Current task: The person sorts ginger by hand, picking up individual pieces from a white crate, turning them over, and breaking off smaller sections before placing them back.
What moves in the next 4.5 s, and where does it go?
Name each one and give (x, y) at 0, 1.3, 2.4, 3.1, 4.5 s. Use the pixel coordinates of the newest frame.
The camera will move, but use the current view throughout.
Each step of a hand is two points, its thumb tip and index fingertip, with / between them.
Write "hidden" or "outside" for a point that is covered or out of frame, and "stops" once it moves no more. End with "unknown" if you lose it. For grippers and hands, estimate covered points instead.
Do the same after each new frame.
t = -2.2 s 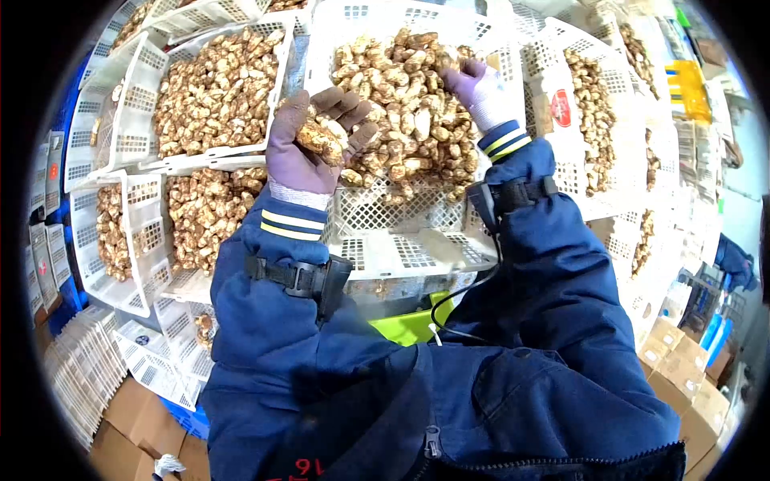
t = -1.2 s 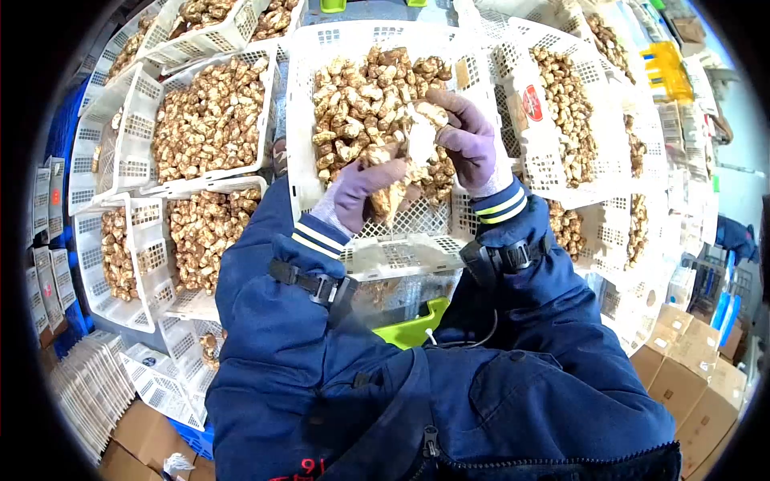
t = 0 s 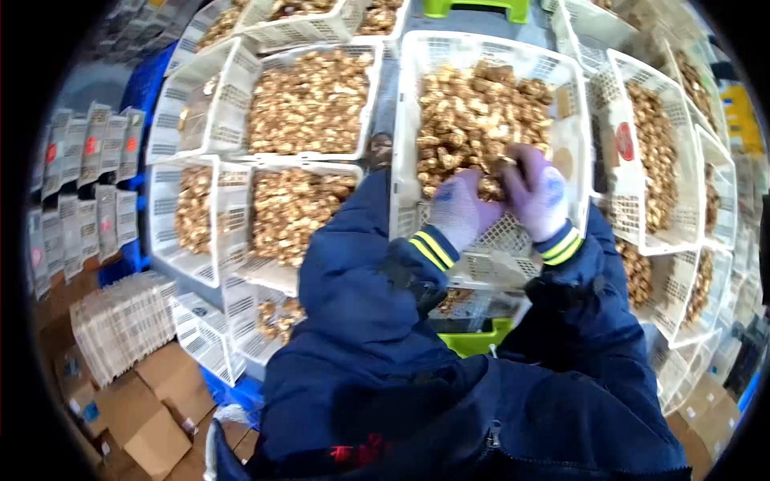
handful of ginger pieces: (491, 185) (368, 140) (473, 192) (474, 192) (461, 189)
left hand: (500, 204)/(478, 184) (324, 111)/(364, 90) (458, 150)/(490, 149) (467, 170)/(479, 162) (451, 159)/(462, 152)
right hand: (503, 165)/(510, 151) (514, 143)/(513, 122) (542, 173)/(532, 161) (501, 206)/(493, 192) (501, 195)/(496, 180)

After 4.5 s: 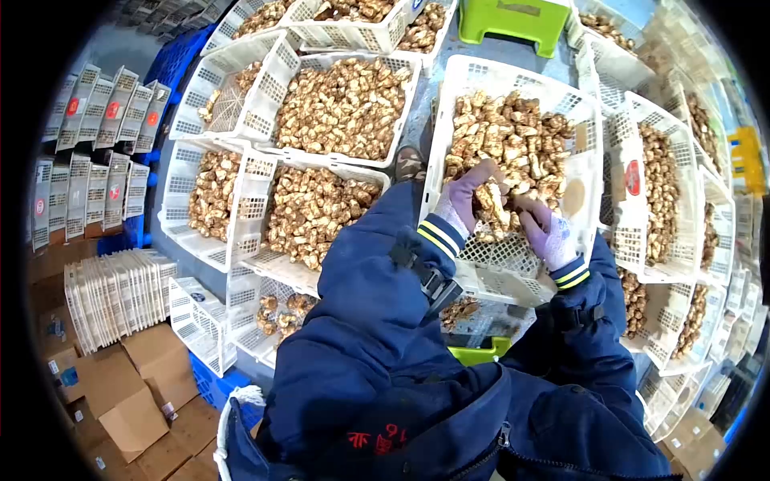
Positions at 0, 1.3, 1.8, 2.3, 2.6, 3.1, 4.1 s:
handful of ginger pieces: hidden hidden hidden (454, 168) (463, 156) (474, 154) (491, 155)
left hand: (485, 176)/(495, 171) (418, 122)/(439, 117) (441, 130)/(457, 129) (466, 156)/(464, 131) (458, 136)/(459, 125) (460, 131)/(472, 122) (480, 155)/(490, 127)
right hand: (525, 215)/(521, 200) (533, 168)/(535, 157) (538, 163)/(539, 166) (514, 161)/(508, 137) (525, 170)/(535, 160) (509, 164)/(515, 155) (556, 193)/(554, 179)

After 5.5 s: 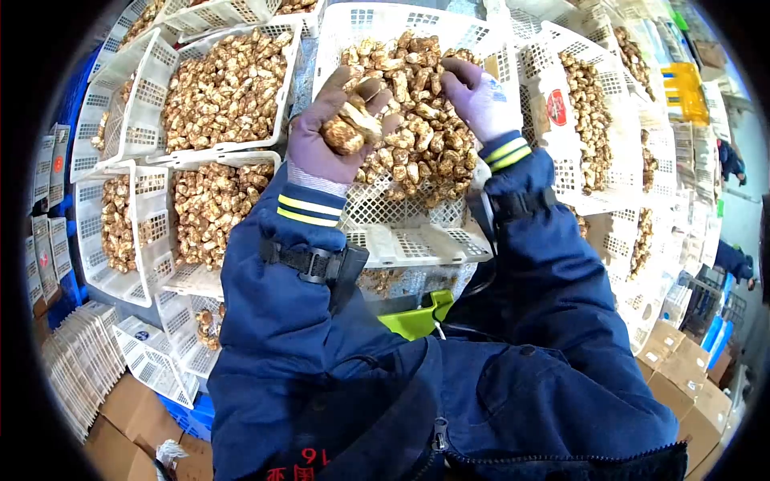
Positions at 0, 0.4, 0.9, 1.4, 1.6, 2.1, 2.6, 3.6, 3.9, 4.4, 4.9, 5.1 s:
handful of ginger pieces: (351, 126) (347, 137) (380, 142) (377, 153) (374, 151) (392, 152) (382, 149) (304, 68) hidden hidden hidden hidden
pale ginger piece: hidden hidden (411, 91) (399, 126) (415, 118) (412, 125) hidden hidden hidden hidden hidden hidden
left hand: (333, 97)/(353, 73) (365, 137)/(362, 93) (372, 107)/(398, 99) (392, 156)/(396, 107) (383, 119)/(395, 109) (418, 134)/(419, 116) (386, 129)/(394, 114) (273, 36)/(312, 37) (327, 13)/(335, 23) (392, 55)/(357, 42) (450, 167)/(447, 128) (405, 92)/(384, 77)
right hand: (443, 74)/(441, 66) (429, 115)/(429, 105) (442, 95)/(431, 84) (407, 147)/(410, 114) (426, 136)/(414, 148) (444, 130)/(415, 157) (447, 178)/(443, 191) (431, 193)/(428, 188) (427, 192)/(427, 190) (450, 201)/(453, 203) (430, 212)/(432, 209) (436, 214)/(441, 213)

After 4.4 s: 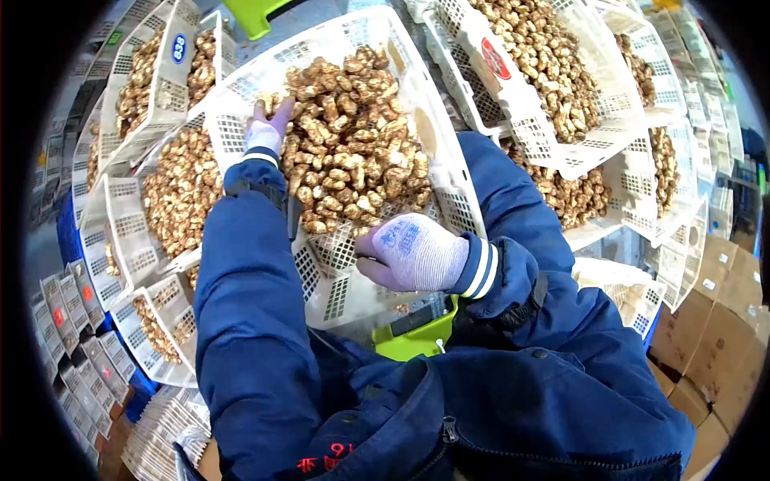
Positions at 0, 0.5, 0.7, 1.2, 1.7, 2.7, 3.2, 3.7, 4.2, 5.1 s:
knobby ginger piece: hidden hidden hidden hidden (293, 143) (315, 140) (316, 183) (297, 221) (308, 250) (338, 252)
left hand: (289, 101)/(259, 103) (382, 200)/(369, 152) (310, 140)/(292, 129) (316, 153)/(311, 139) (299, 155)/(281, 136) (338, 143)/(319, 134) (335, 196)/(317, 176) (314, 218)/(316, 188) (278, 236)/(306, 215) (337, 252)/(329, 214)
right hand: (363, 264)/(376, 257) (353, 278)/(363, 267) (357, 281)/(370, 269) (362, 281)/(372, 271) (366, 277)/(378, 269) (368, 300)/(376, 293) (367, 297)/(374, 286) (354, 243)/(357, 232) (366, 243)/(365, 237) (534, 239)/(523, 212)

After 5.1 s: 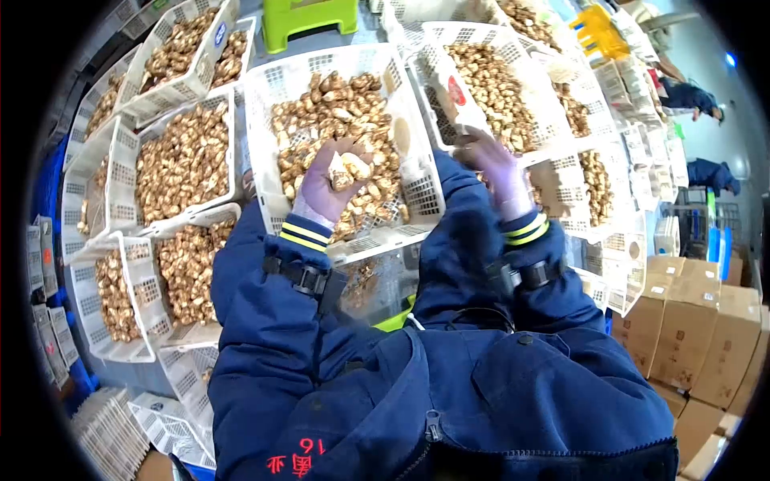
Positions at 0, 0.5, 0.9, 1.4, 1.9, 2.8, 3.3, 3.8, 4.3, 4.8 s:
knobby ginger piece: (349, 170) (327, 173) (338, 165) (342, 159) (364, 147) (369, 163) (370, 164) (362, 160) (347, 155) (350, 159)
oblong ginger piece: hidden (375, 152) (392, 149) hidden hidden hidden hidden hidden hidden hidden
left hand: (350, 167)/(349, 141) (328, 153)/(335, 140) (324, 150)/(341, 145) (319, 146)/(337, 131) (311, 137)/(349, 140) (353, 160)/(380, 162) (346, 153)/(375, 152) (345, 154)/(378, 157) (331, 150)/(351, 144) (337, 150)/(343, 144)
right hand: (481, 152)/(473, 139) (388, 160)/(368, 150) (404, 149)/(386, 148) (370, 125)/(370, 110) (382, 151)/(370, 127) (385, 165)/(364, 157) (380, 146)/(363, 134) (394, 133)/(373, 128) (381, 162)/(372, 146) (381, 151)/(367, 140)

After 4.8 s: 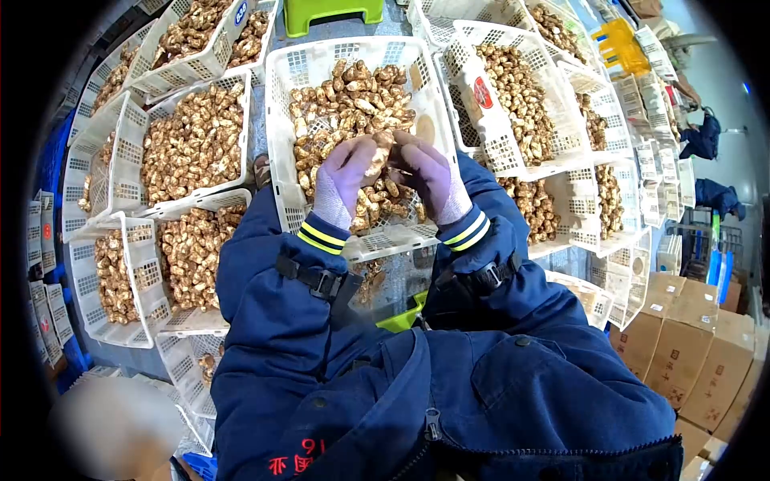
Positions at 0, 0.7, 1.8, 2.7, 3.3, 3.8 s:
handful of ginger pieces: hidden hidden (334, 164) (319, 172) (329, 164) (320, 163)
left hand: (366, 146)/(370, 139) (307, 131)/(321, 129) (351, 158)/(344, 151) (327, 155)/(329, 151) (303, 143)/(325, 131) (286, 140)/(334, 124)
right hand: (411, 151)/(396, 138) (514, 158)/(504, 148) (369, 113)/(366, 103) (365, 128)/(359, 113) (365, 96)/(358, 76) (358, 93)/(359, 89)

